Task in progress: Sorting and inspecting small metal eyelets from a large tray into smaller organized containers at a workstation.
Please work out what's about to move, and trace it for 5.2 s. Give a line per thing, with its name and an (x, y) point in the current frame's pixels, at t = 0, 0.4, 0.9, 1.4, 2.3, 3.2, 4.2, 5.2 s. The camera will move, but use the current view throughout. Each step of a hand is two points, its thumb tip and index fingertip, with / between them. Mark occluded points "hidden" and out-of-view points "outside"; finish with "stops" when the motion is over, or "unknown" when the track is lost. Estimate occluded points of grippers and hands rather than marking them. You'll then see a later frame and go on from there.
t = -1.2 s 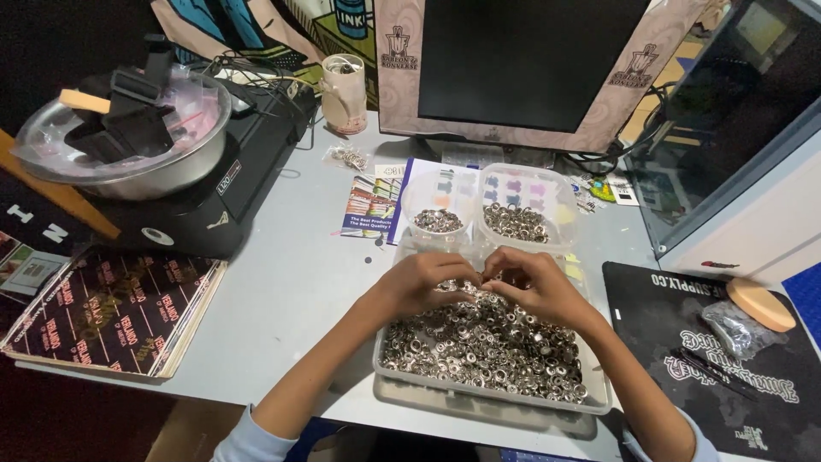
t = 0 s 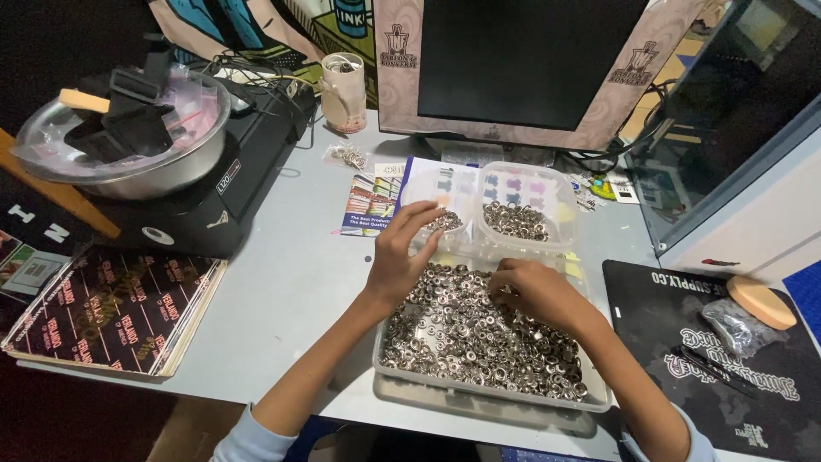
small metal eyelet: hidden hidden (475, 289) (468, 272) hidden hidden hidden hidden
left hand: (440, 232)/(444, 214) (447, 241)/(451, 217) (467, 302)/(468, 286) (466, 279)/(471, 271) (471, 277)/(473, 254) (438, 236)/(449, 219) (461, 265)/(470, 251) (456, 259)/(457, 252)
right hand: (506, 302)/(489, 297) (505, 303)/(489, 290) (482, 292)/(477, 288) (492, 293)/(477, 287) (485, 285)/(480, 279) (474, 329)/(471, 318) (482, 296)/(472, 290) (487, 315)/(473, 307)

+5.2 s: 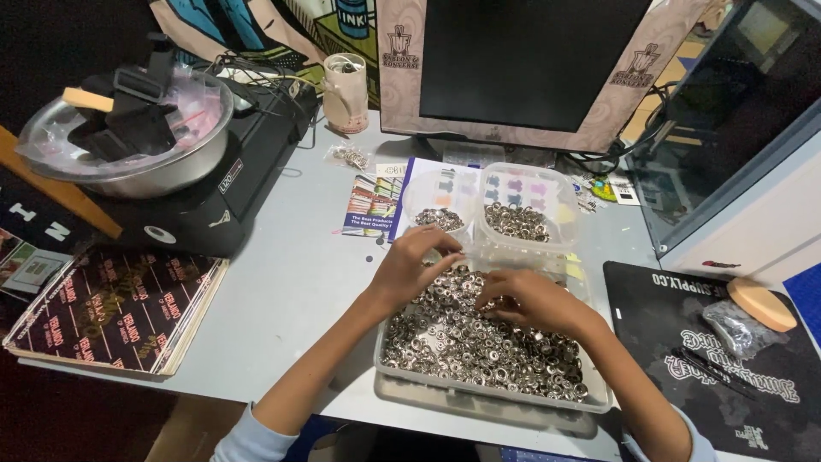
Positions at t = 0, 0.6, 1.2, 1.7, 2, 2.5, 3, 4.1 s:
small metal eyelet: hidden (483, 314) (474, 285) (473, 284) (475, 281) (467, 265) hidden hidden
left hand: (457, 259)/(458, 252) (456, 252)/(458, 241) (465, 291)/(470, 281) (465, 290)/(471, 280) (467, 289)/(471, 280) (462, 276)/(466, 268) (445, 239)/(451, 202) (467, 295)/(468, 286)
right hand: (488, 315)/(474, 306) (487, 319)/(479, 313) (485, 298)/(484, 294) (482, 294)/(473, 284) (486, 289)/(481, 281) (495, 282)/(483, 272) (497, 291)/(496, 285) (485, 286)/(477, 281)

